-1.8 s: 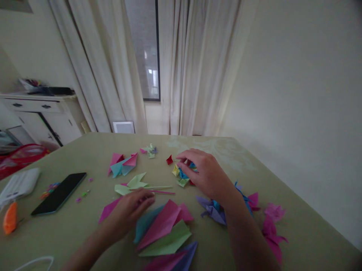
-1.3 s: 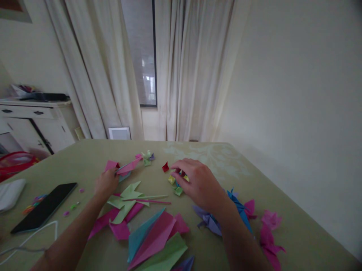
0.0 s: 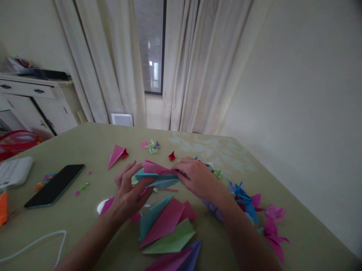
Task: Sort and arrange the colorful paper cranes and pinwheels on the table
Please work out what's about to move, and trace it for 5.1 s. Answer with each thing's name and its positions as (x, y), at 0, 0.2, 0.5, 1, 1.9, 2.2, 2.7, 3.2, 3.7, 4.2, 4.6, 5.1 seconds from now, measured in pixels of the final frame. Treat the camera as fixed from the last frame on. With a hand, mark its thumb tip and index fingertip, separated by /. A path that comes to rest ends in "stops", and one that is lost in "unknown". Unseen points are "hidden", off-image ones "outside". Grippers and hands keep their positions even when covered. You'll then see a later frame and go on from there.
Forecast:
bunch of light blue and pink paper planes: (157, 175) (156, 179) (158, 177) (158, 242) (175, 226) stops
pink paper plane: (116, 155) (116, 155) (116, 155) (132, 166) (159, 185) (152, 231) (147, 224) (156, 217) stops
small red origami boat: (124, 154) (124, 154) (124, 154) (124, 154) (124, 154) (129, 154) (139, 149) (172, 157) stops
light green paper crane: (153, 145) (153, 145) (153, 145) (153, 145) (153, 145) (153, 145) (153, 145) (152, 144) (155, 141) (200, 153) (237, 189) hidden
left hand: (150, 182)/(153, 180) (149, 181)/(150, 180) (141, 173)/(143, 170) unknown
right hand: (175, 173)/(171, 173) (174, 176)/(170, 176) (171, 181)/(173, 180) (175, 215)/(177, 207) (172, 186)/(171, 187) (162, 219)/(165, 205) (163, 208)/(165, 197) (167, 201)/(173, 193) (174, 179)/(178, 169) (209, 158)/(205, 154) (241, 179)/(238, 175) (191, 164)/(189, 158)

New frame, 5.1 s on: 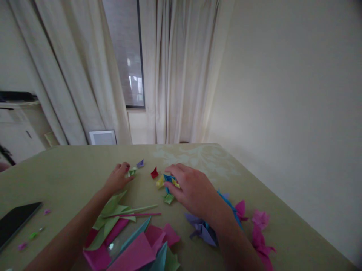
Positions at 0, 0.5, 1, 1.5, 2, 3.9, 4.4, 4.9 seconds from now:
small light green origami boat: (132, 172) (166, 161) (177, 166) hidden hidden hidden hidden hidden
small pink origami boat: (121, 168) (121, 168) (142, 166) (165, 165) (180, 175) (180, 175) (180, 175) (170, 181)
small purple origami boat: (140, 164) (140, 164) (140, 164) (142, 163) (144, 162) hidden hidden (165, 193)
left hand: (132, 177)/(132, 171) (166, 168)/(165, 162) (140, 165)/(141, 161) (163, 168)/(161, 160) (149, 161)/(149, 158) (198, 194)/(202, 187) unknown
right hand: (167, 183)/(166, 176) (167, 169)/(168, 158) (176, 168)/(179, 166) (165, 168)/(171, 161) (177, 160)/(181, 154) (195, 165)/(196, 157) stops

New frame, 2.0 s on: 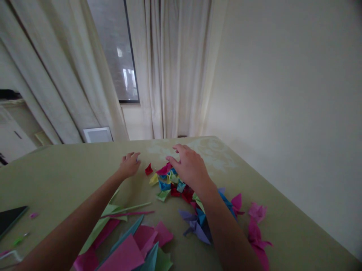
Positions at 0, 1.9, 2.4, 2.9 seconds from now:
small pink origami boat: (165, 169) (165, 169) (165, 169) (157, 181)
small purple origami boat: (137, 159) hidden hidden (155, 193)
small yellow origami boat: (154, 179) (154, 179) (154, 179) (146, 183)
left hand: (142, 158)/(142, 154) (193, 189)/(198, 182) unknown
right hand: (169, 157)/(173, 150) (188, 161)/(189, 152) stops

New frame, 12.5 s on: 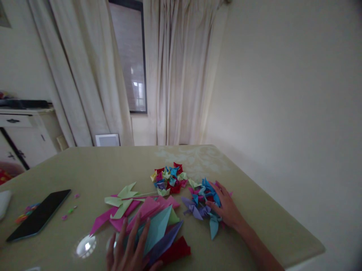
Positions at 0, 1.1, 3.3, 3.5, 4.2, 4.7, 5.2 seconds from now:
bunch of light blue and pink paper planes: (154, 228) (184, 214) (168, 170) (168, 170) (157, 173) (147, 175) (138, 187)
pink paper plane: (143, 213) (172, 212) hidden hidden hidden hidden hidden
light green paper pinwheel: (122, 200) (148, 203) (174, 228) (181, 217) (184, 207) stops
magenta paper pinwheel: (111, 218) (142, 219) (185, 235) (193, 224) (195, 215) stops
purple paper plane: (165, 243) (197, 231) (185, 183) stops
red paper plane: (176, 251) (176, 251) (201, 206) (199, 194) (194, 177) stops
light blue paper crane: (214, 224) hidden (181, 157) stops
left hand: (153, 249)/(148, 223) (165, 233)/(175, 217) (160, 268)/(170, 235) (173, 251)/(182, 222) (144, 206)/(145, 189) (150, 226)/(155, 198) (146, 173)/(147, 168)
right hand: (206, 200)/(208, 183) (170, 176)/(167, 167) (202, 216)/(195, 202) (200, 198)/(194, 188) unknown

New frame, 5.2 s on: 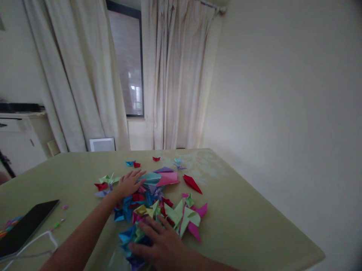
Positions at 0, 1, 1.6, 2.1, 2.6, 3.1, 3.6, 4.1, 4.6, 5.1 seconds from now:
bunch of light blue and pink paper planes: (150, 178) (150, 178) (150, 178) (116, 193) (127, 190) (127, 190) (112, 195) (117, 197) (97, 227) (97, 227)
light green paper pinwheel: (183, 216) (185, 201) (158, 180) (160, 177) (160, 177) (160, 177) (160, 177) (160, 177) (160, 177) hidden
magenta paper pinwheel: (196, 223) (193, 209) hidden hidden hidden hidden hidden hidden hidden hidden
red paper plane: (192, 184) (182, 186) hidden hidden hidden hidden hidden hidden hidden hidden
left hand: (142, 181)/(143, 175) (126, 241)/(134, 212) (177, 241)/(180, 209) (151, 192)/(146, 178) (151, 218)/(154, 198) (171, 232)/(180, 206) (133, 176)/(125, 167) (141, 196)/(143, 192) (155, 262)/(164, 216) (136, 205)/(139, 190)
right hand: outside/(132, 244) (175, 192)/(175, 174) (164, 186)/(162, 175) (173, 238)/(169, 202) (157, 188)/(160, 174) (157, 172)/(157, 165) (170, 159)/(171, 156) (138, 171)/(139, 172) (169, 244)/(166, 208) (162, 187)/(162, 175)

